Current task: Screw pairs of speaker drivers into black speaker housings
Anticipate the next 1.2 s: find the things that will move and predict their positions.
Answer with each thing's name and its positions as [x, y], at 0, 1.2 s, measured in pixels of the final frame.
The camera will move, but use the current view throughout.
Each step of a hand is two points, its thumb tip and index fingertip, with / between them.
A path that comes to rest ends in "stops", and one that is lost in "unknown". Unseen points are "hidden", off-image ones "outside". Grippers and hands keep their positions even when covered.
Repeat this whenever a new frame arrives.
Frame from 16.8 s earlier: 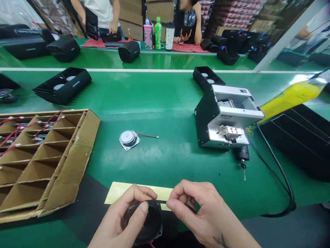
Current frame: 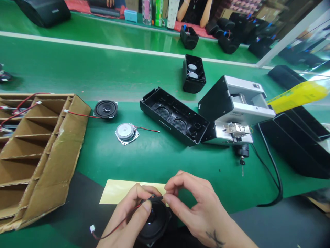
right hand: [167, 195]/[168, 197] [167, 191]/[166, 188]

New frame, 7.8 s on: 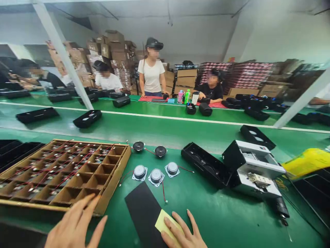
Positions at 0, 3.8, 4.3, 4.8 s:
silver-backed speaker driver: [172, 169] [186, 169] [202, 183] [205, 219]
silver-backed speaker driver: [156, 177] hidden hidden [175, 227]

